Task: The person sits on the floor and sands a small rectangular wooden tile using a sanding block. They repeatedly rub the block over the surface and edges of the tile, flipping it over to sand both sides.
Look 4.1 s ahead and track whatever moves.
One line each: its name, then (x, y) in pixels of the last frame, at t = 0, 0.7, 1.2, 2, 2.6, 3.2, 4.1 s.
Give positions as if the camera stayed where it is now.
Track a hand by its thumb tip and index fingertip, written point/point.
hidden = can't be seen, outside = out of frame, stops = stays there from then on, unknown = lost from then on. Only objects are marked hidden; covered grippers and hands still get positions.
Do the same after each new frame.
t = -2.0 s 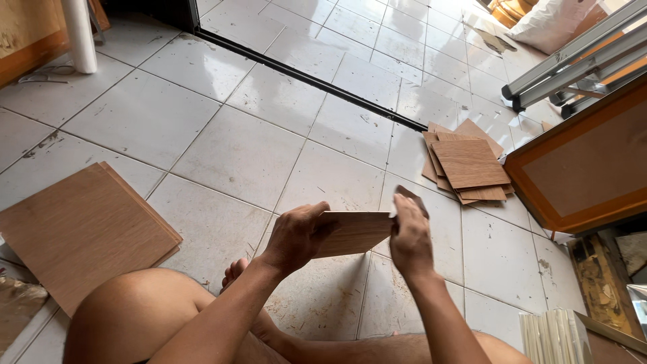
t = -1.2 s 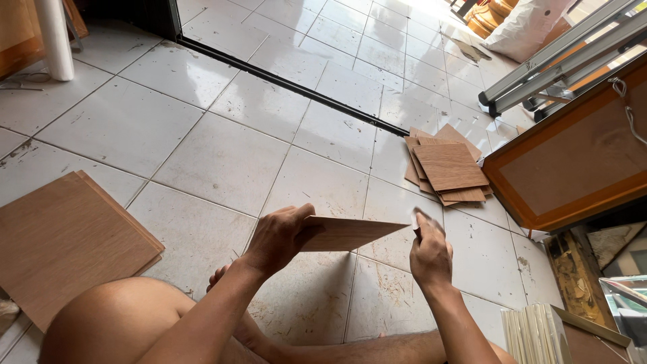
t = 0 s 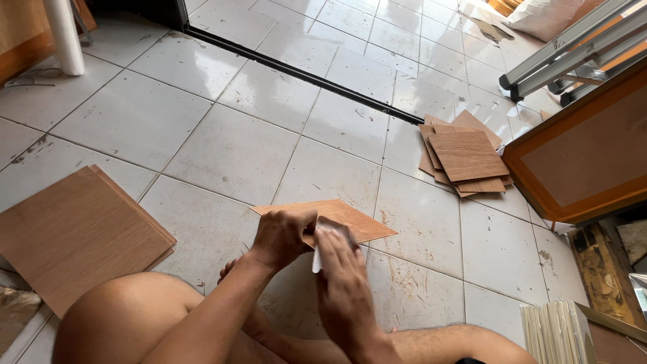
thin rectangular wooden tile: (326, 219) (325, 219) (323, 219) (331, 217) (334, 213) (336, 220) (326, 240)
folded sandpaper piece: (332, 239) (365, 220) (390, 226) (320, 216) (301, 203) (337, 196) (349, 189)
left hand: (322, 241)/(304, 238) (324, 241)/(309, 232) (323, 241)/(304, 232) (312, 234)/(299, 233) (310, 235)/(311, 229) (310, 242)/(309, 234) (315, 237)/(310, 236)
right hand: (322, 276)/(319, 235) (361, 249)/(358, 217) (383, 241)/(386, 221) (314, 247)/(310, 219) (290, 246)/(287, 209) (323, 226)/(321, 201) (351, 224)/(342, 188)

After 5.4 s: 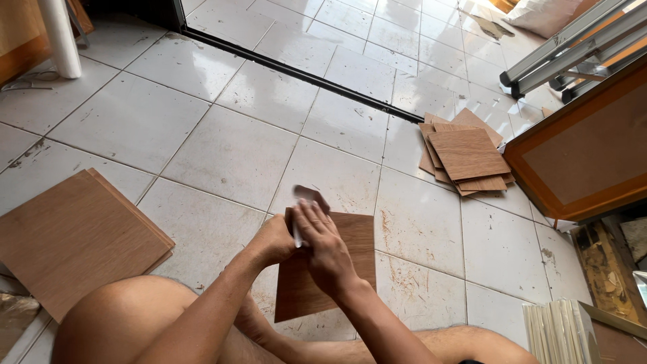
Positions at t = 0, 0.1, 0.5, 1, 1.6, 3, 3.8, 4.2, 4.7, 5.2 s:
thin rectangular wooden tile: (323, 263) (323, 264) (327, 261) (324, 249) (325, 204) (313, 215) (347, 230) (354, 245) (338, 268) (337, 270)
folded sandpaper piece: (307, 206) (297, 206) (302, 203) (309, 202) (358, 196) (360, 220) (424, 220) (400, 184) (317, 191) (323, 205)
left hand: (313, 255)/(306, 244) (310, 253)/(304, 245) (316, 249)/(309, 241) (307, 233)/(305, 233) (302, 209)/(311, 211) (284, 251)/(295, 188) (317, 232)/(333, 213) (291, 212)/(346, 220) (333, 249)/(331, 236) (325, 254)/(327, 240)
right hand: (301, 244)/(296, 211) (292, 251)/(285, 215) (297, 232)/(283, 203) (306, 217)/(290, 198) (361, 213)/(343, 205) (352, 243)/(346, 223) (418, 234)/(418, 225) (391, 196)/(382, 179) (322, 228)/(309, 197) (324, 243)/(314, 210)

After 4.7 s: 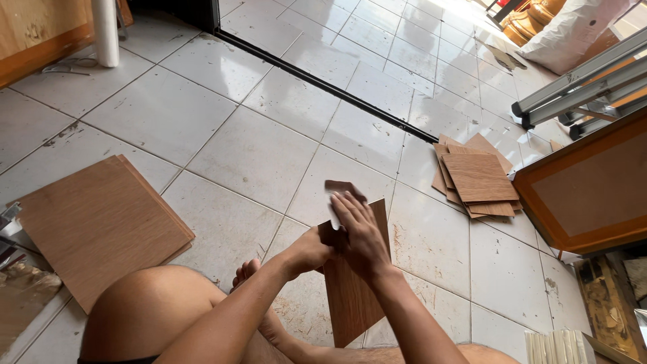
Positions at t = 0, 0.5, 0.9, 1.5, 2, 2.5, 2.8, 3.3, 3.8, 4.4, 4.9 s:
thin rectangular wooden tile: (354, 275) (352, 278) (357, 286) (359, 283) (366, 286) (365, 286) (366, 284) (366, 287) (366, 291) stops
folded sandpaper piece: (342, 198) (345, 212) (335, 223) (380, 215) (375, 213) (395, 217) (371, 220) (385, 221) (377, 234) (359, 236) (352, 241)
left hand: (351, 256)/(349, 243) (343, 261)/(344, 247) (353, 268)/(350, 256) (348, 261)/(346, 255) (350, 261)/(352, 255) (345, 261)/(344, 258) (345, 256)/(342, 255) (344, 257)/(339, 258) (342, 261)/(338, 268) (350, 260)/(344, 265) (349, 265)/(344, 265)
right hand: (342, 235)/(333, 203) (343, 250)/(336, 217) (330, 268)/(328, 230) (383, 247)/(368, 215) (374, 246)/(363, 215) (398, 244)/(387, 216) (387, 262)/(368, 220) (393, 248)/(383, 224) (374, 239)/(365, 240) (360, 250)/(349, 240) (349, 243)/(345, 246)

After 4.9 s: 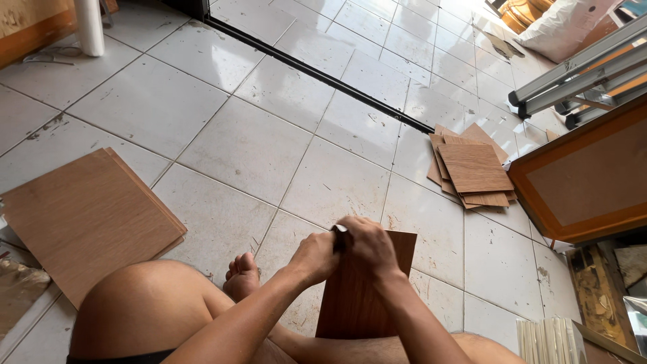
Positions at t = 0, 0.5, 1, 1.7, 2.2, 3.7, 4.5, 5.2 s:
thin rectangular wooden tile: (363, 284) (362, 282) (362, 284) (342, 253) (330, 247) (398, 247) (419, 253) (420, 252)
folded sandpaper piece: (346, 233) (339, 224) (340, 226) (382, 186) (349, 181) (428, 224) (460, 235) (461, 229)
left hand: (344, 257)/(338, 257) (337, 257)/(335, 258) (343, 252)/(338, 256) (348, 206)/(356, 212) (317, 188)/(324, 211) (396, 250)/(393, 249) (411, 253)/(402, 253) (423, 254)/(416, 252)
right hand: (343, 234)/(339, 238) (334, 239)/(326, 228) (341, 241)/(334, 230) (378, 209)/(374, 185) (336, 214)/(340, 180) (421, 255)/(409, 223) (442, 263)/(444, 232) (463, 262)/(454, 230)

